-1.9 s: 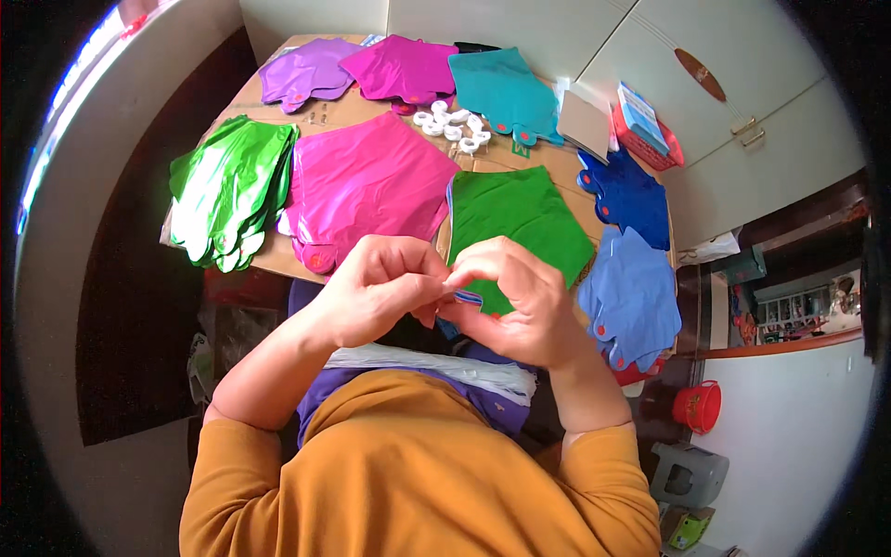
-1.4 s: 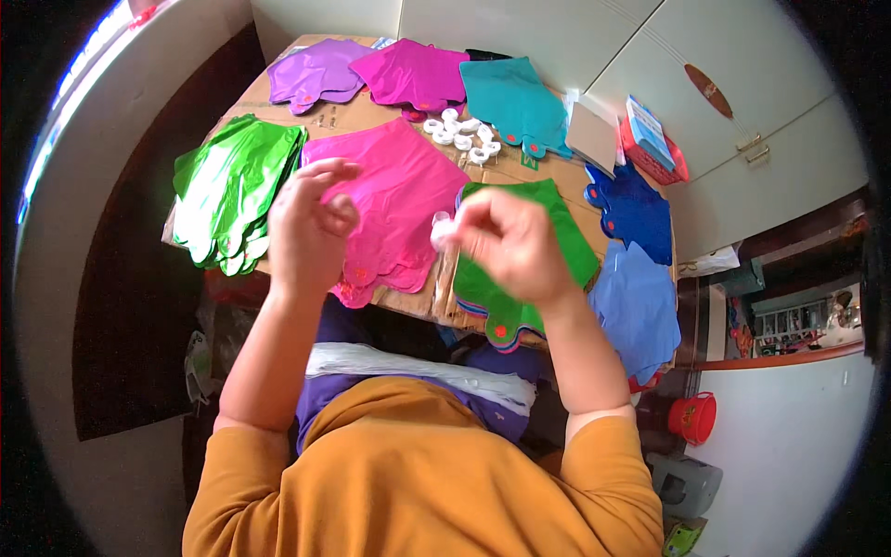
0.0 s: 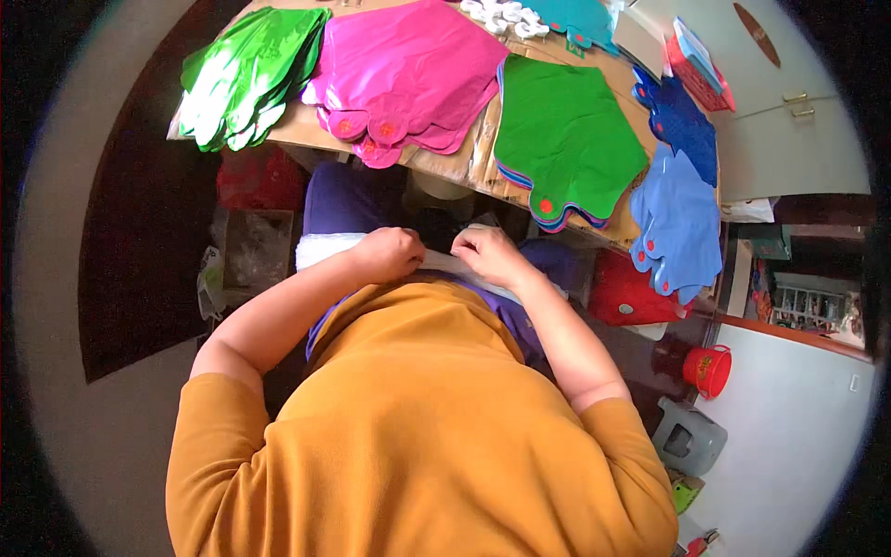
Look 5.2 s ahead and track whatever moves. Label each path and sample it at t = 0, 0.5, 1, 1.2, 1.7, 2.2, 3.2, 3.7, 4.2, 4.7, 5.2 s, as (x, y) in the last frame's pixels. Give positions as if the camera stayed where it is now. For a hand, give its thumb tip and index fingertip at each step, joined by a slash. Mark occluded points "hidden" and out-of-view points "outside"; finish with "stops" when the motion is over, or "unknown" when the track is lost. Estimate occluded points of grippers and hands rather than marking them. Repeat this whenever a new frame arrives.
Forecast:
white ribbon strand: hidden (450, 234) (584, 61) outside outside (526, 12) (533, 86) outside (503, 97) (548, 182) (512, 81)
left hand: (419, 265)/(414, 260) (438, 237)/(436, 234) outside outside unknown
right hand: (456, 253)/(459, 250) (467, 240)/(467, 240) (567, 145)/(457, 129) outside (526, 142)/(513, 162) (599, 33)/(581, 65) (566, 75)/(556, 102) (505, 116)/(507, 125) (561, 58)/(555, 72) (595, 64)/(598, 85) (530, 157)/(536, 160)

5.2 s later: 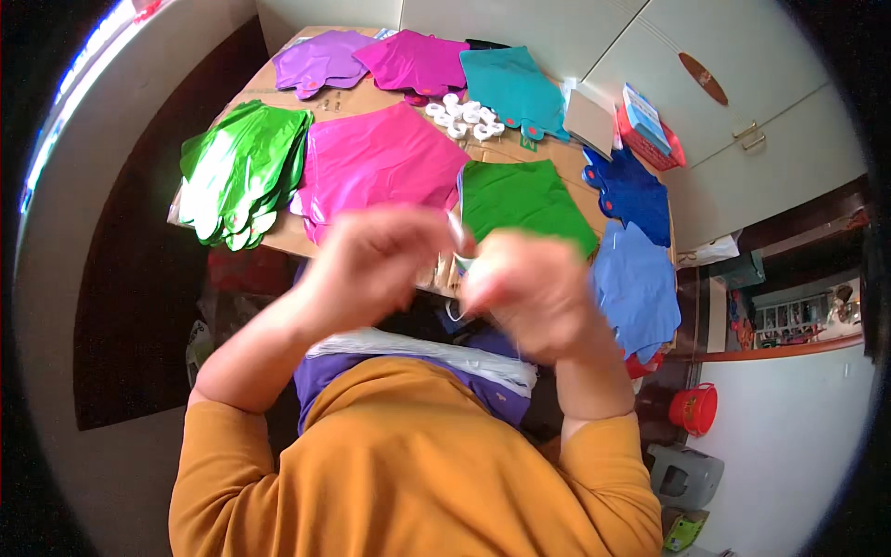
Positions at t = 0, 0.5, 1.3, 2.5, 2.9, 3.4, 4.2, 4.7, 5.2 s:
white ribbon strand: (457, 231) (413, 151) (462, 246) (440, 235) (455, 276) (426, 275) hidden hidden hidden
left hand: (439, 242)/(455, 240) (408, 174)/(442, 177) (440, 250)/(461, 247) (424, 240)/(452, 234) (424, 243)/(461, 277) (385, 204)/(424, 232) (355, 318)/(356, 318) (366, 347)/(367, 337) (371, 348)/(368, 346)
right hand: (469, 296)/(473, 298) (439, 307)/(449, 300) (468, 222)/(476, 233) (454, 259)/(462, 259) (477, 270)/(485, 241) (435, 293)/(444, 279) (505, 192)/(507, 190) (417, 355)/(420, 344) (421, 346)/(423, 343)

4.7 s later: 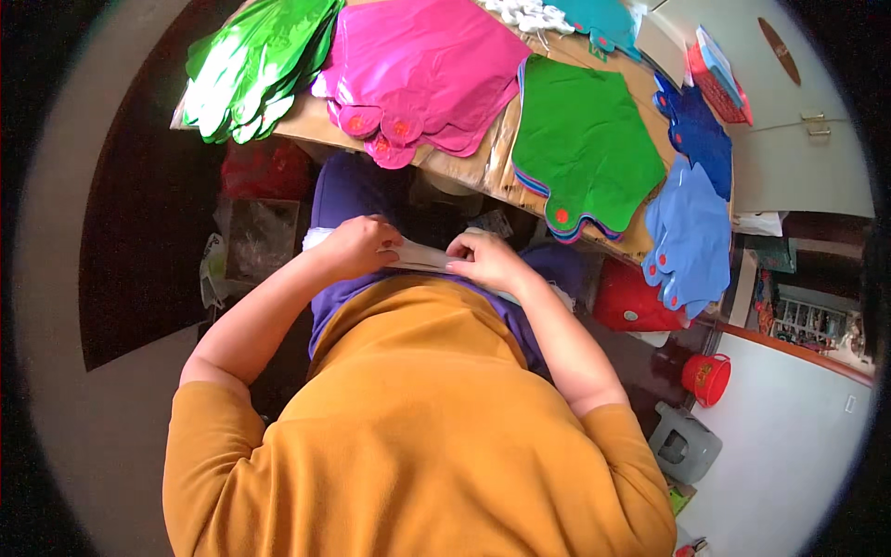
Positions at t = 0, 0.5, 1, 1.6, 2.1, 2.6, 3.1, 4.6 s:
left hand: (393, 255)/(395, 244) (398, 257)/(395, 254) (423, 262)/(421, 258) (425, 259)/(423, 252) (426, 252)/(428, 249) (425, 255)/(427, 250) (436, 246)/(438, 244) unknown
right hand: (451, 268)/(455, 256) (455, 258)/(458, 255) (472, 232)/(471, 236) (473, 265)/(476, 260) (467, 254)/(470, 249) (469, 251)/(471, 248) (472, 245)/(475, 243) unknown

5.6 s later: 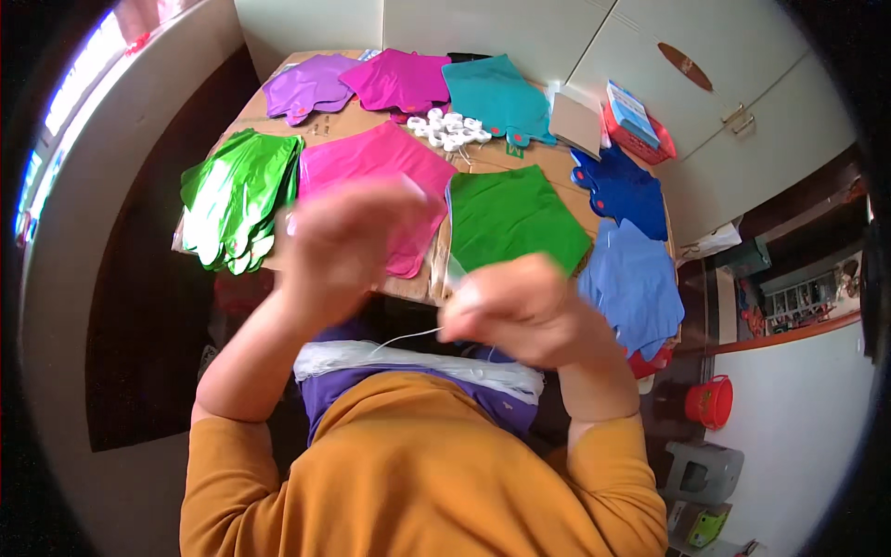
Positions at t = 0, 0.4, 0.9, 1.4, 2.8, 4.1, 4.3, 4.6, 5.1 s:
white ribbon strand: (448, 258) (415, 235) (436, 282) (415, 254) (443, 230) (492, 310) (473, 239) (474, 254) (439, 221)
left hand: (406, 223)/(416, 206) (362, 233)/(363, 239) (414, 268)/(439, 284) (409, 270)/(429, 263) (435, 242)/(449, 233) (473, 332)/(480, 331) (454, 256)/(465, 252) (450, 266)/(464, 262) (427, 228)/(456, 227)
right hand: (455, 322)/(464, 325) (490, 256)/(491, 262) (460, 232)/(456, 241) (436, 324)/(446, 327) (468, 294)/(471, 298) (515, 206)/(516, 212) (495, 268)/(495, 278) (496, 261)/(497, 266) (456, 279)/(461, 286)

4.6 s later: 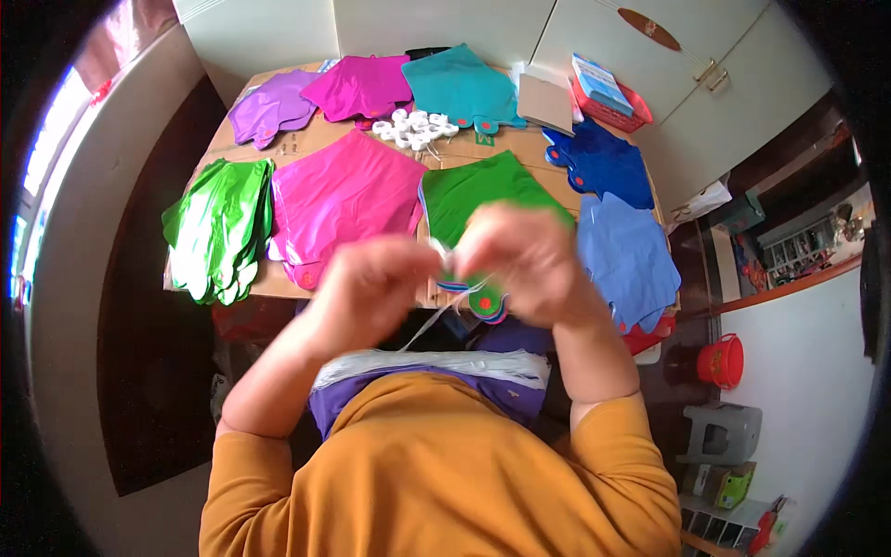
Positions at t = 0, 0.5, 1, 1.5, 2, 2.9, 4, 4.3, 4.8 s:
white ribbon strand: (443, 256) (401, 230) (413, 205) (425, 234) (417, 234) (405, 267) (446, 143) stops
left hand: (423, 271)/(437, 265) (384, 242)/(415, 236) (409, 217)/(430, 200) (422, 249)/(441, 236) (408, 247)/(429, 234) (392, 224)/(411, 269) (346, 196)/(351, 184) (373, 330)/(378, 328) (390, 368)/(389, 359)
right hand: (463, 262)/(466, 267) (428, 284)/(437, 289) (433, 269)/(442, 275) (431, 239)/(445, 238) (433, 264)/(443, 255) (426, 280)/(427, 262) (449, 136)/(454, 141) (465, 123)/(471, 127) (435, 363)/(437, 355)

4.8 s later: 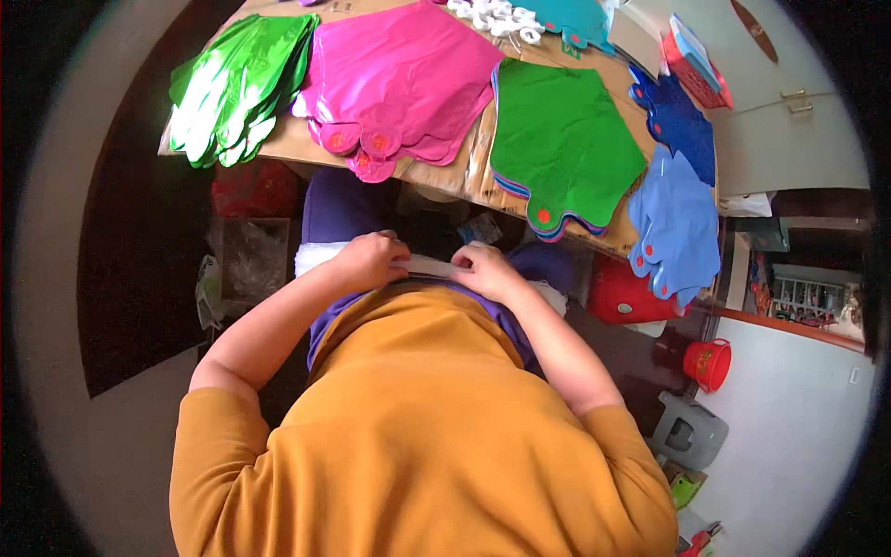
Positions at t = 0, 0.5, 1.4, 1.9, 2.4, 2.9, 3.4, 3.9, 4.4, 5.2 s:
white ribbon strand: hidden hidden (537, 121) (651, 136) (541, 113) (481, 134) (428, 65) (513, 191) (469, 104) (524, 180)
left hand: (403, 269)/(404, 258) (403, 278)/(405, 269) outside/(536, 0) (564, 229)/(571, 191) (426, 78)/(488, 131) (437, 93)/(466, 83) (395, 93)/(453, 77) (469, 220)/(494, 225) (412, 77)/(425, 83) (430, 174)/(443, 174)
right hand: (454, 273)/(458, 265) (457, 271)/(458, 266) (489, 218)/(385, 141) (711, 87)/(700, 87) (563, 112)/(544, 122) (526, 211)/(525, 227) (497, 161)/(494, 169) (557, 105)/(545, 129) (514, 160)/(517, 176) (639, 177)/(619, 179)

